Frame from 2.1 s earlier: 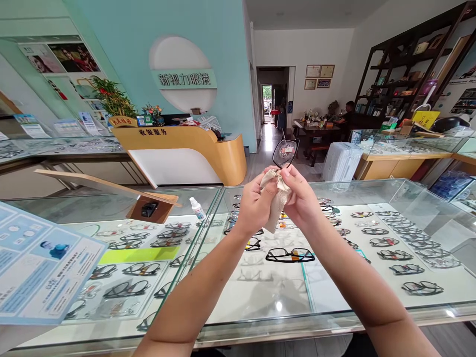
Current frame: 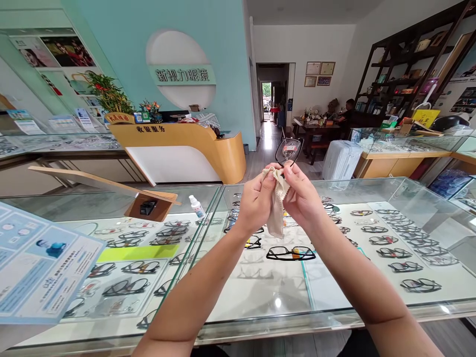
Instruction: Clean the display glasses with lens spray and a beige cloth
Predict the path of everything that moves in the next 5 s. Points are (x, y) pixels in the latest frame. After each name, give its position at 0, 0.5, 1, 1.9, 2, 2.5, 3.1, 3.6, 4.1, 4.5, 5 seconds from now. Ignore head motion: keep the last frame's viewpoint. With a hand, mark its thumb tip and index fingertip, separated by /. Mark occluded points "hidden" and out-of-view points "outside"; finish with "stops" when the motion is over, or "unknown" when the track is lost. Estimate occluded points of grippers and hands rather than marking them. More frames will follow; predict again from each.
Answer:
black-framed glasses: (287, 166) (291, 171) (283, 178) (275, 183) (273, 183) (275, 183) (273, 188) (272, 191) (275, 186) (276, 183) (266, 200)
beige cleaning cloth: (277, 201) (267, 189) (260, 193) (260, 188) (258, 186) (258, 184) (258, 192) (258, 192) (260, 187) (263, 184) (255, 183)
left hand: (278, 171)/(285, 182) (260, 163)/(272, 175) (262, 167)/(267, 182) (278, 182)/(267, 175) (276, 178)/(265, 172) (277, 182)/(266, 172) (261, 165)/(260, 179) (274, 173)/(264, 176) (269, 165)/(263, 170) (275, 175)/(266, 168) (258, 161)/(258, 176)
right hand: (283, 166)/(284, 173) (294, 163)/(295, 177) (285, 175)/(290, 187) (273, 180)/(279, 191) (272, 179)/(276, 190) (274, 180)/(279, 189) (271, 185)/(274, 194) (271, 187)/(273, 196) (272, 178)/(274, 189) (274, 177)/(279, 190) (262, 192)/(258, 198)

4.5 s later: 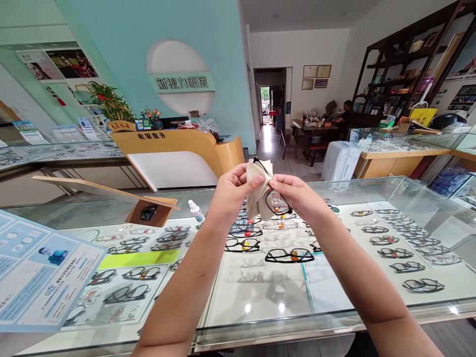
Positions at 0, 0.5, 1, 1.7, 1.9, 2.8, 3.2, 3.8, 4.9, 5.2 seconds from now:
black-framed glasses: (270, 186) (260, 203) (272, 180) (273, 179) (257, 179) (286, 188) (290, 195) (252, 162) (263, 162) (264, 163)
beige cleaning cloth: (257, 187) (250, 187) (233, 181) (238, 184) (248, 193) (239, 180) (248, 184) (204, 178) (212, 176) (211, 175)
left hand: (269, 179)/(261, 171) (251, 165)/(252, 180) (217, 150)/(228, 162) (226, 156)/(234, 161) (232, 159)/(242, 157) (277, 201)/(257, 156) (281, 203)/(267, 164) (243, 173)/(212, 147) (246, 175)/(226, 158) (246, 180)/(226, 161)
right hand: (266, 180)/(273, 193) (255, 195)/(253, 202) (275, 174)/(273, 183) (272, 178)/(277, 185) (259, 194)/(256, 195) (289, 187)/(292, 192) (290, 192)/(294, 199) (277, 180)/(290, 156) (288, 171)/(294, 149) (287, 174)/(292, 151)

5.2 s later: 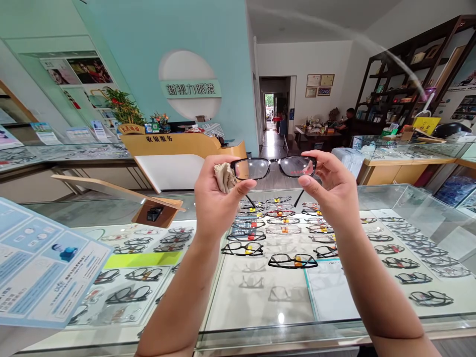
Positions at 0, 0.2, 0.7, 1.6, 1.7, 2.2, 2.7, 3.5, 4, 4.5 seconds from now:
black-framed glasses: (274, 168) (275, 168) (281, 165) (270, 165) (269, 165) (268, 164) (272, 164) (271, 166) (263, 166) (272, 163)
left hand: (257, 183)/(238, 165) (258, 183)/(238, 166) (260, 174)/(244, 155) (263, 176)/(234, 161) (262, 176)/(233, 162) (261, 176)/(233, 157) (265, 176)/(235, 154) (262, 174)/(235, 162) (265, 178)/(230, 162) (262, 174)/(240, 154)
right hand: (296, 178)/(301, 156) (297, 178)/(302, 156) (297, 177)/(307, 155) (295, 172)/(307, 155) (294, 172)/(306, 157) (293, 173)/(305, 156) (294, 176)/(311, 158) (296, 176)/(306, 159) (286, 177)/(293, 161) (293, 178)/(304, 156)

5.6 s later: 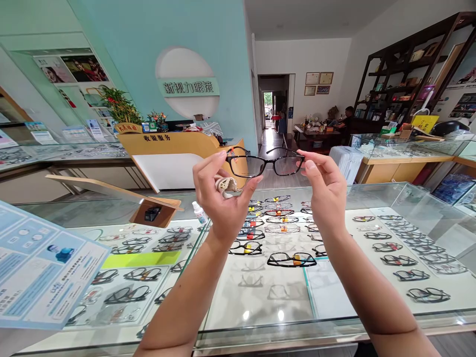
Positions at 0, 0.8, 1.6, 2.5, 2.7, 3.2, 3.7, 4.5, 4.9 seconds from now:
black-framed glasses: (266, 164) (267, 162) (273, 167) (271, 167) (272, 168) (270, 164) (275, 163) (276, 175) (286, 163)
beige cleaning cloth: (225, 185) (226, 179) (232, 184) (229, 184) (229, 186) (228, 182) (249, 203) (263, 213) (239, 180)
left hand: (265, 181)/(226, 156) (260, 174)/(230, 153) (268, 180)/(236, 155) (266, 177)/(234, 161) (267, 178)/(233, 161) (263, 174)/(232, 161) (253, 166)/(243, 163) (274, 171)/(277, 190) (254, 163)/(252, 176)
right hand: (306, 162)/(302, 155) (310, 163)/(304, 155) (312, 162)/(303, 156) (308, 160)/(302, 165) (307, 161)/(301, 165) (312, 165)/(305, 162) (282, 179)/(283, 170) (278, 186)/(276, 181) (289, 174)/(290, 172)

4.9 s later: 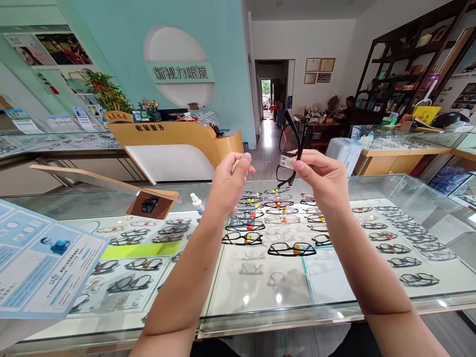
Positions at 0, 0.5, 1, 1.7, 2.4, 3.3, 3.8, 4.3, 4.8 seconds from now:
black-framed glasses: (289, 151) (279, 185) (278, 226) (278, 230) (286, 231) stops
beige cleaning cloth: (238, 171) (241, 189) (248, 198) (264, 206) (252, 215) (258, 179) (215, 183) (229, 176) (236, 175)
clear-framed glasses: (283, 219) (283, 219) (283, 219) (283, 219) (288, 211) (283, 173) (229, 153) (249, 150) (258, 152)
left hand: (253, 152)/(251, 166) (265, 187)/(248, 196) (267, 202)/(248, 205) (272, 214)/(261, 211) (281, 219)/(281, 218) (276, 177)/(271, 180) (247, 158)/(244, 165) (263, 166)/(257, 163) (270, 172)/(262, 162)
right hand: (292, 163)/(292, 162) (286, 193)/(287, 192) (286, 232)/(285, 232) (287, 238)/(289, 239) (303, 208)/(302, 210) (313, 194)/(315, 195) (265, 171)/(269, 180) (257, 174)/(264, 181) (268, 169)/(272, 180)

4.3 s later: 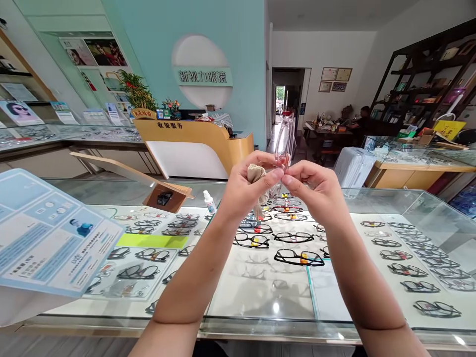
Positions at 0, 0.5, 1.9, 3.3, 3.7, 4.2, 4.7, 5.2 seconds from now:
beige cleaning cloth: (255, 177) (260, 176) (258, 173) (200, 214) (188, 230) stops
clear-framed glasses: (283, 154) (289, 156) (284, 146) (315, 146) (316, 148) (301, 169) (311, 198) (293, 211)
small white spray bottle: (210, 202) (210, 202) (210, 202) (210, 202) (210, 202) (208, 206) (248, 200) (269, 215)
left hand: (285, 169)/(278, 166) (291, 177)/(281, 166) (282, 165)/(274, 160) (201, 191)/(194, 190) (202, 204)/(197, 199) (216, 202)/(211, 206) (256, 196)/(252, 194) (255, 193)/(266, 219)
right hand: (280, 178)/(284, 185) (291, 173)/(292, 184) (311, 176)/(303, 148) (294, 177)/(284, 155) (294, 176)/(287, 155) (292, 192)/(285, 185) (302, 207)/(295, 213) (288, 218)/(279, 222)

